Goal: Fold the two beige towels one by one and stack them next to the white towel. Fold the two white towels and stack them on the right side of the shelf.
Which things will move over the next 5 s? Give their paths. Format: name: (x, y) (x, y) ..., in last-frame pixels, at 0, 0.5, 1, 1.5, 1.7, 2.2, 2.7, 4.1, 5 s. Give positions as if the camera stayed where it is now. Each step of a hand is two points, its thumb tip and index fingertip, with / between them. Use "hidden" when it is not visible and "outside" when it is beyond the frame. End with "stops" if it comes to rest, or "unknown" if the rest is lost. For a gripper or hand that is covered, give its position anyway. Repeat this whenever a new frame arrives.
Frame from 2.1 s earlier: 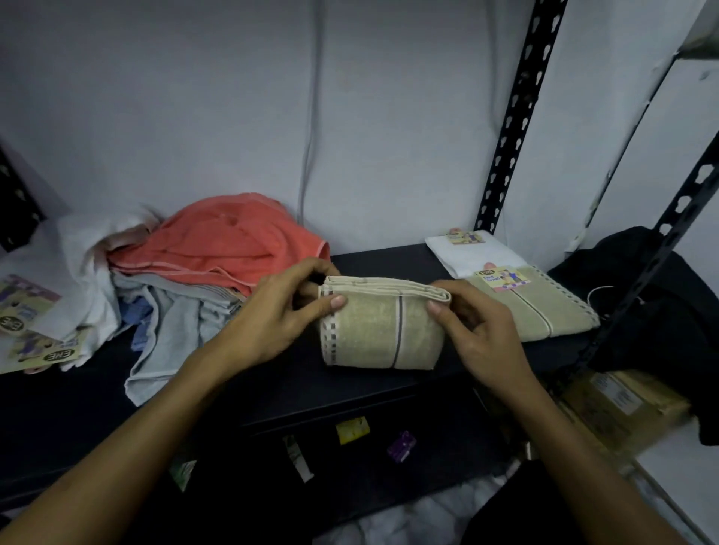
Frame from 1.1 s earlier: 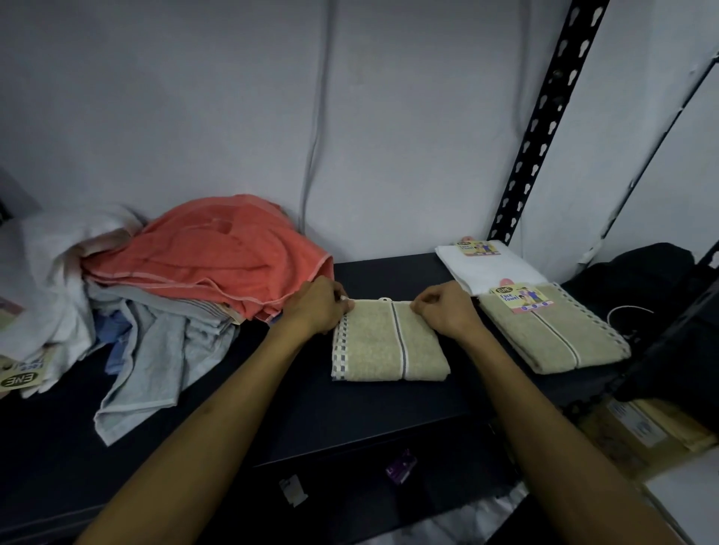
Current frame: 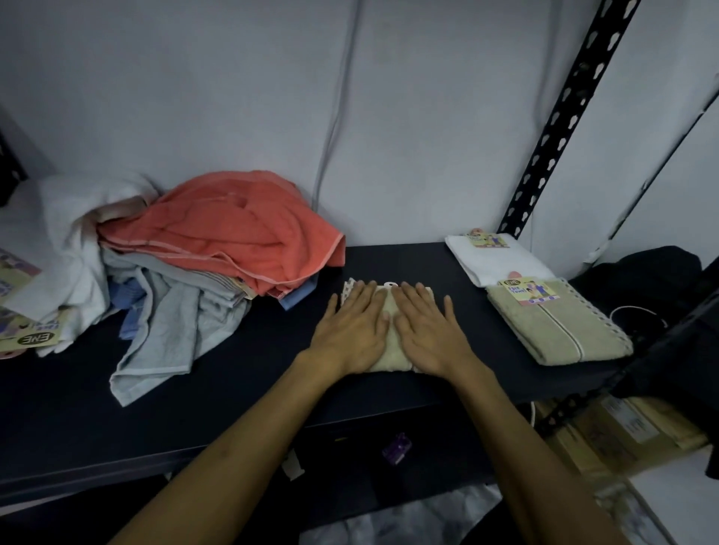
beige striped face towel: (390, 329) (385, 360) (435, 362) (465, 368) (458, 391) (525, 327) (592, 311) (586, 316) (586, 316)
white quilted face towel: (34, 242) (34, 242) (34, 242) (34, 242) (34, 242) (34, 242) (34, 242) (34, 242) (74, 219)
left hand: (385, 313)/(381, 286) (367, 351)/(369, 310) (397, 350)/(413, 330) (428, 271)/(427, 253) (457, 312)/(443, 282) (464, 244)/(452, 251) (522, 280)/(509, 282) (235, 264)/(223, 234) (73, 123)/(69, 124)
right hand: (398, 313)/(396, 286) (405, 407)/(405, 354) (441, 374)/(439, 341) (472, 293)/(472, 277) (462, 316)/(463, 305) (552, 290)/(557, 295) (584, 257)/(599, 263) (273, 247)/(291, 212) (162, 197)/(193, 149)

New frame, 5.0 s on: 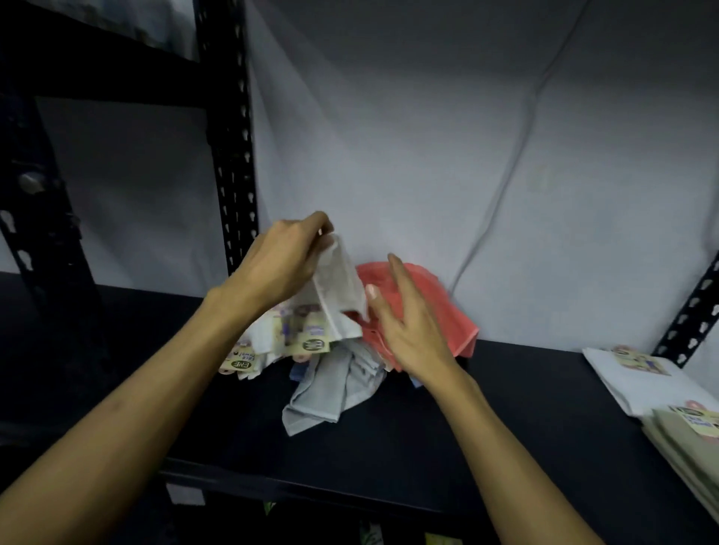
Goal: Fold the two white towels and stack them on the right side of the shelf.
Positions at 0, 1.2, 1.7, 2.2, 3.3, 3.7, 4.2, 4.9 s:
white quilted face towel: (320, 294) (572, 445) (564, 425) (550, 437) (560, 448) (473, 447) (426, 408) (516, 412)
left hand: (331, 235)/(325, 235) (555, 477)/(540, 405) (510, 379)/(478, 364) (451, 401)/(450, 409) (510, 471)/(509, 448) (402, 398)/(418, 390) (340, 342)/(349, 332) (373, 309)/(376, 299)
right hand: (370, 286)/(389, 253) (615, 431)/(615, 411) (643, 434)/(651, 422) (596, 447)/(596, 440) (518, 481)/(498, 461) (547, 407)/(513, 386) (527, 420)/(532, 421) (633, 398)/(628, 393)

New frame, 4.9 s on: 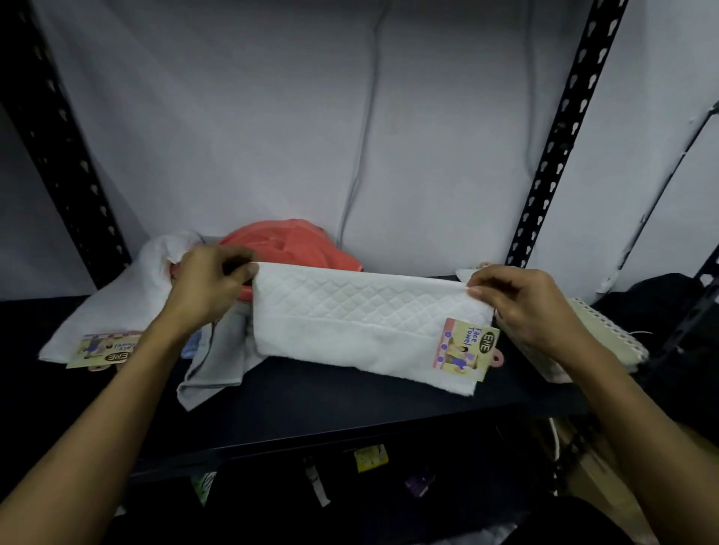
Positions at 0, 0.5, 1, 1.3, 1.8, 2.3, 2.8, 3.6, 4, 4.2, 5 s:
white quilted face towel: (371, 323) (406, 276) (412, 303) (407, 264) (416, 343) (408, 354) (410, 355) (408, 352) (410, 365) (415, 369) (404, 355)
left hand: (250, 266)/(253, 256) (311, 229)/(319, 225) (321, 266)/(325, 260) (343, 264)/(352, 256) (419, 409)/(412, 379) (380, 431)/(371, 396) (380, 429)/(372, 406) (352, 407)/(359, 390) (349, 390)/(357, 387) (355, 345)/(358, 347) (365, 314)/(370, 312)
right hand: (470, 294)/(466, 292) (506, 251)/(506, 256) (500, 246)/(494, 251) (481, 258)/(473, 255) (429, 428)/(424, 383) (450, 421)/(446, 413) (459, 422)/(455, 409) (453, 408)/(446, 401) (465, 414)/(465, 416) (474, 362)/(471, 358) (439, 315)/(441, 325)

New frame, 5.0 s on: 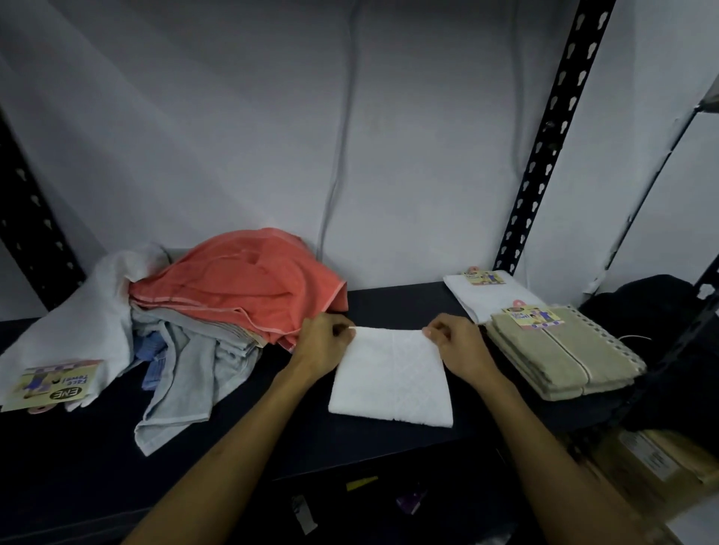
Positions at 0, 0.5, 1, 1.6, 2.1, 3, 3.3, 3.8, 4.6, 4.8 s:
white quilted face towel: (391, 374) (389, 372) (389, 377) (392, 384) (388, 384) (392, 396) (394, 395) (400, 373) stops
left hand: (348, 330)/(354, 328) (343, 328)/(348, 329) (346, 332)/(348, 338) (372, 335)/(364, 311) (351, 379)/(327, 342) (401, 435)/(391, 371) (401, 422)/(423, 405) (367, 335)/(375, 301) (361, 349)/(343, 333) (376, 348)/(370, 325)
right hand: (427, 329)/(430, 340) (422, 328)/(429, 338) (421, 335)/(426, 344) (417, 332)/(418, 320) (447, 373)/(464, 344) (423, 466)/(424, 404) (445, 449)/(444, 404) (449, 385)/(442, 366) (423, 334)/(430, 332) (408, 341)/(412, 321)

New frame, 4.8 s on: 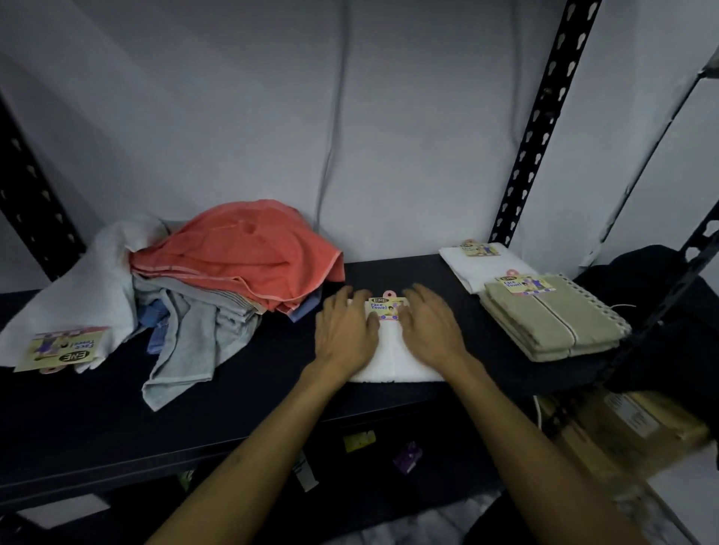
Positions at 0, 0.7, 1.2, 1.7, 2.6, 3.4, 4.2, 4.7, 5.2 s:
white quilted face towel: (391, 340) (394, 345) (419, 322) (438, 280) (493, 235) (496, 258) (486, 259) stops
left hand: (371, 314)/(365, 293) (354, 307)/(341, 305) (375, 294)/(371, 307) (384, 253)/(389, 256) (450, 217)/(447, 221) (478, 244)/(466, 229) (413, 256)/(400, 231) (176, 285)/(148, 251) (84, 294)/(83, 306)
right hand: (402, 308)/(406, 290) (414, 323)/(430, 328) (431, 286)/(430, 279) (465, 233)/(461, 225) (509, 209)/(515, 208) (501, 232)/(506, 229) (432, 237)/(433, 219) (211, 279)/(213, 244) (185, 321)/(187, 274)

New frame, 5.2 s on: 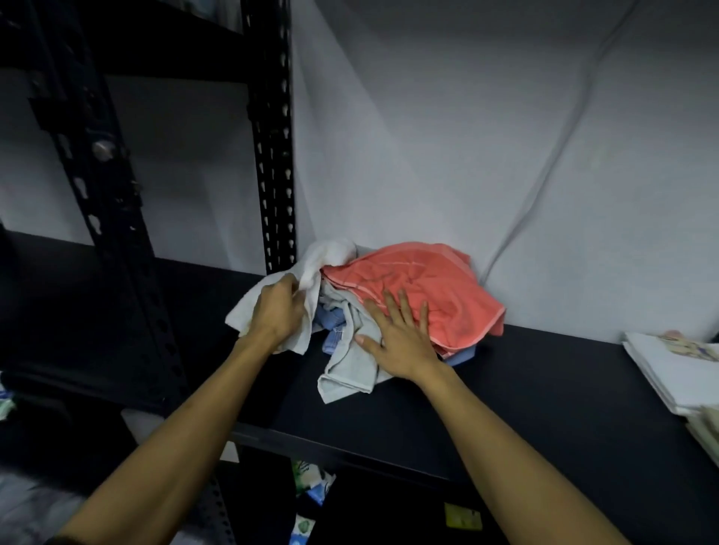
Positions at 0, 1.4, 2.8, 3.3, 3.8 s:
white face towel: (286, 294) (567, 423) (549, 424) (547, 429) (511, 446)
left hand: (299, 290)/(296, 299) (596, 355)/(600, 334) (524, 452)/(524, 437) (522, 457)/(532, 435) (478, 441)/(503, 436)
right hand: (359, 334)/(369, 295) (677, 432)/(668, 416) (542, 481)/(545, 472) (572, 483)/(557, 455) (531, 431)/(522, 399)

